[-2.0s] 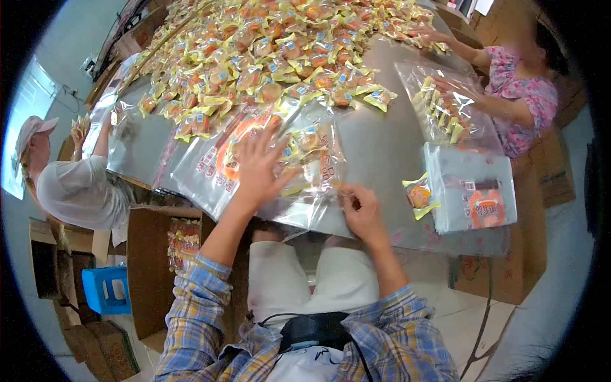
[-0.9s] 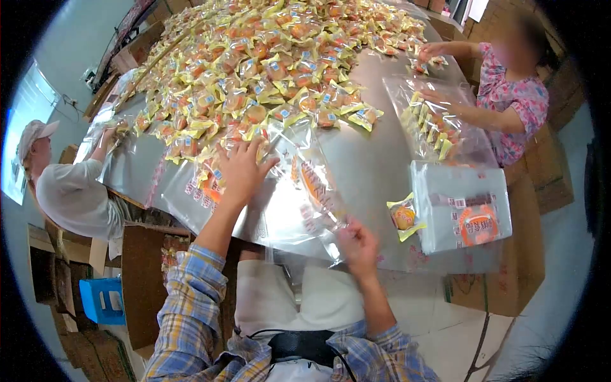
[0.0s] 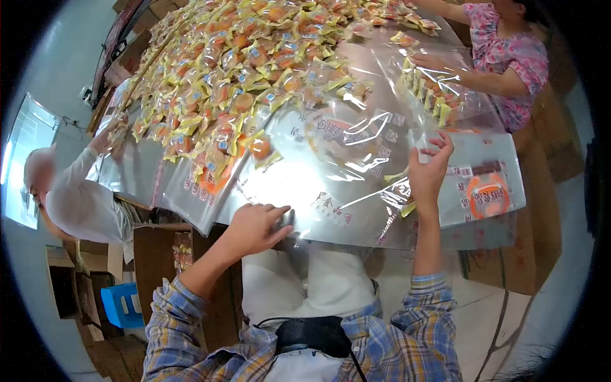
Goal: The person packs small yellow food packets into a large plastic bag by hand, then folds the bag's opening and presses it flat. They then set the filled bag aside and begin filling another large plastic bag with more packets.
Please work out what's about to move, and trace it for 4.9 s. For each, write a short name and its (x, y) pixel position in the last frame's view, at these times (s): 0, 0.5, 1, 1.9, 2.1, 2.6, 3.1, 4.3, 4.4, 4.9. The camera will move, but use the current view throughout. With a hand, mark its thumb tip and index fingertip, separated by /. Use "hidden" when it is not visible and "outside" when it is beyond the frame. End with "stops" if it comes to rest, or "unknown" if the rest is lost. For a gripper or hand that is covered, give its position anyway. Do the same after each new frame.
large clear printed plastic bag: (339, 164) (317, 173) (305, 172) (294, 178) (291, 208) (278, 238) (256, 259) (252, 277) (251, 275) (259, 269)
small yellow food packet: (401, 194) (401, 194) (401, 194) (303, 245) (327, 225) (308, 235) (294, 226) (263, 272) (260, 273) (272, 264)
left hand: (287, 229)/(284, 212) (248, 157)/(246, 132) (244, 181)/(228, 151) (282, 209)/(285, 190) (287, 241)/(288, 226) (274, 291)/(265, 283) (286, 344)/(280, 339) (290, 349)/(291, 345) (291, 347)/(292, 342) (294, 341)/(297, 334)
right hand: (414, 149)/(438, 132) (327, 229)/(318, 220) (330, 221)/(325, 198) (325, 257)/(309, 232) (332, 228)/(335, 189) (312, 242)/(310, 200) (297, 199)/(286, 191) (267, 274)/(267, 229) (266, 277)/(269, 229) (281, 267)/(284, 242)

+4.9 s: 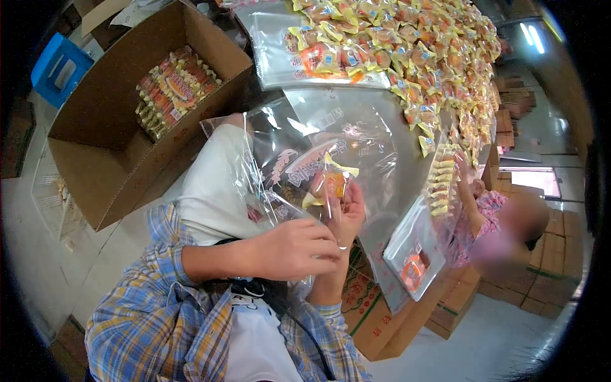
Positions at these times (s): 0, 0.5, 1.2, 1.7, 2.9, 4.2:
large clear printed plastic bag: (305, 175) (285, 185) (369, 213) (352, 187) stops
small yellow food packet: (331, 185) (303, 183) (426, 206) (380, 191) (336, 147) (326, 139)
left hand: (317, 269)/(333, 265) (324, 288)/(336, 283) (336, 300)/(349, 299) (325, 232)/(339, 226) (342, 272)/(357, 245) (332, 145)/(333, 139)
right hand: (327, 193)/(342, 177) (304, 193)/(311, 169) (425, 201)/(443, 198) (375, 193)/(390, 184) (324, 154)/(343, 141) (320, 154)/(337, 146)

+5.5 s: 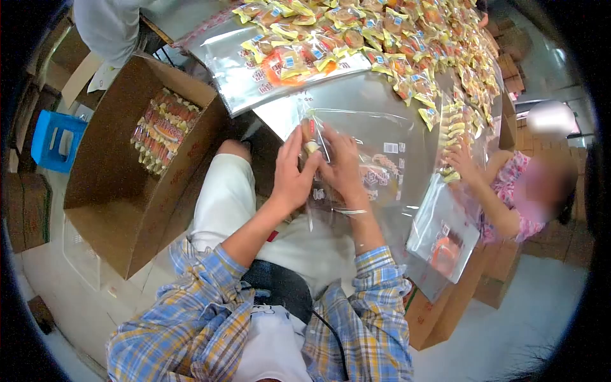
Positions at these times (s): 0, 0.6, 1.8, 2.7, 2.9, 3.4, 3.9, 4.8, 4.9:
small yellow food packet: (309, 133) (313, 131) (331, 127) (322, 139) (325, 134) (325, 121) stops
left hand: (318, 155)/(298, 126) (290, 156)/(287, 138) (254, 161)/(253, 157) (323, 149)/(308, 115) (332, 160)/(316, 114) (267, 168)/(261, 145) (272, 186)/(261, 151) (255, 153)/(240, 144) (257, 153)/(241, 144)
right hand: (317, 157)/(322, 129) (320, 156)/(329, 129) (348, 127)/(365, 123) (327, 152)/(332, 131) (328, 147)/(333, 126) (332, 176)/(349, 153) (383, 265)/(388, 262) (289, 48)/(306, 25) (294, 45)/(307, 25)

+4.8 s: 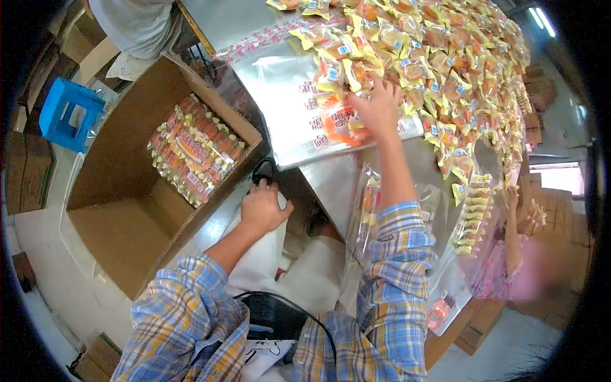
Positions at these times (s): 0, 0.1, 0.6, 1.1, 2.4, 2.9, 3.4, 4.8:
handful of small yellow food packets: hidden hidden hidden hidden (469, 149) (463, 150) (455, 140) (377, 338)
left hand: (288, 204)/(271, 188) (290, 205)/(273, 188) (290, 202)/(273, 190) (291, 199)/(276, 189) (304, 219)/(287, 205) (303, 219)/(289, 207) (305, 214)/(294, 203) (352, 294)/(358, 287)
right hand: (349, 98)/(373, 74) (355, 96)/(374, 74) (371, 69)/(385, 55) (291, 87)/(318, 44) (459, 151)/(488, 139) (452, 156)/(477, 143) (442, 146)/(467, 131) (379, 347)/(388, 316)

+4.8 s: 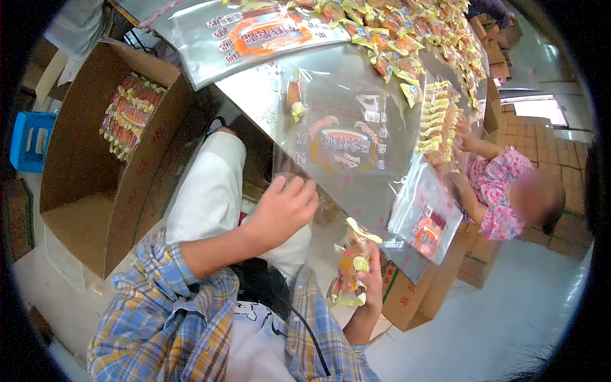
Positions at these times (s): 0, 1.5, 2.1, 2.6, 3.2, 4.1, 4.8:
large clear printed plastic bag: (339, 148) (339, 138) (342, 142) (342, 147) (332, 140) (322, 128) (325, 127)
small yellow food packet: (295, 97) (295, 97) (295, 97) (295, 97) (285, 92) (279, 73) (274, 75)
handful of small yellow food packets: (353, 265) (327, 140) (323, 124) (323, 114) (320, 109) (335, 91) (333, 94)
left hand: (302, 207)/(307, 196) (348, 212)/(362, 199) (342, 219)/(351, 210) (350, 224)/(354, 217) (293, 122)/(279, 90) (283, 70)/(272, 52) (281, 77)/(271, 49)
right hand: (356, 272)/(361, 236) (324, 168)/(338, 144) (325, 124)/(347, 95) (320, 115)/(340, 94) (300, 122)/(315, 87) (292, 95)/(304, 63) (310, 101)/(308, 72)

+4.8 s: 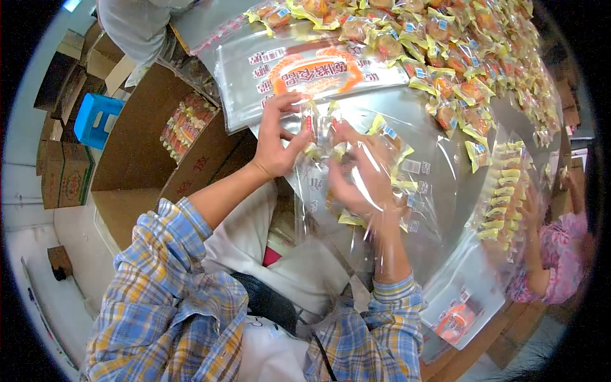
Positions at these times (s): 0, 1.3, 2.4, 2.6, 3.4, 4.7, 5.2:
handful of small yellow food packets: (368, 158) (362, 162) (363, 158) (360, 157) (358, 157) (355, 153) (349, 149)
left hand: (310, 132)/(300, 98) (315, 126)/(310, 139) (319, 128)/(307, 143) (317, 127)/(312, 140) (315, 124)/(311, 137) (300, 117)/(299, 120) (305, 130)/(300, 124)
right hand: (337, 165)/(338, 129) (352, 160)/(368, 129) (342, 160)/(361, 120) (341, 160)/(358, 120) (359, 162)/(372, 127) (351, 165)/(369, 124) (321, 160)/(331, 130)

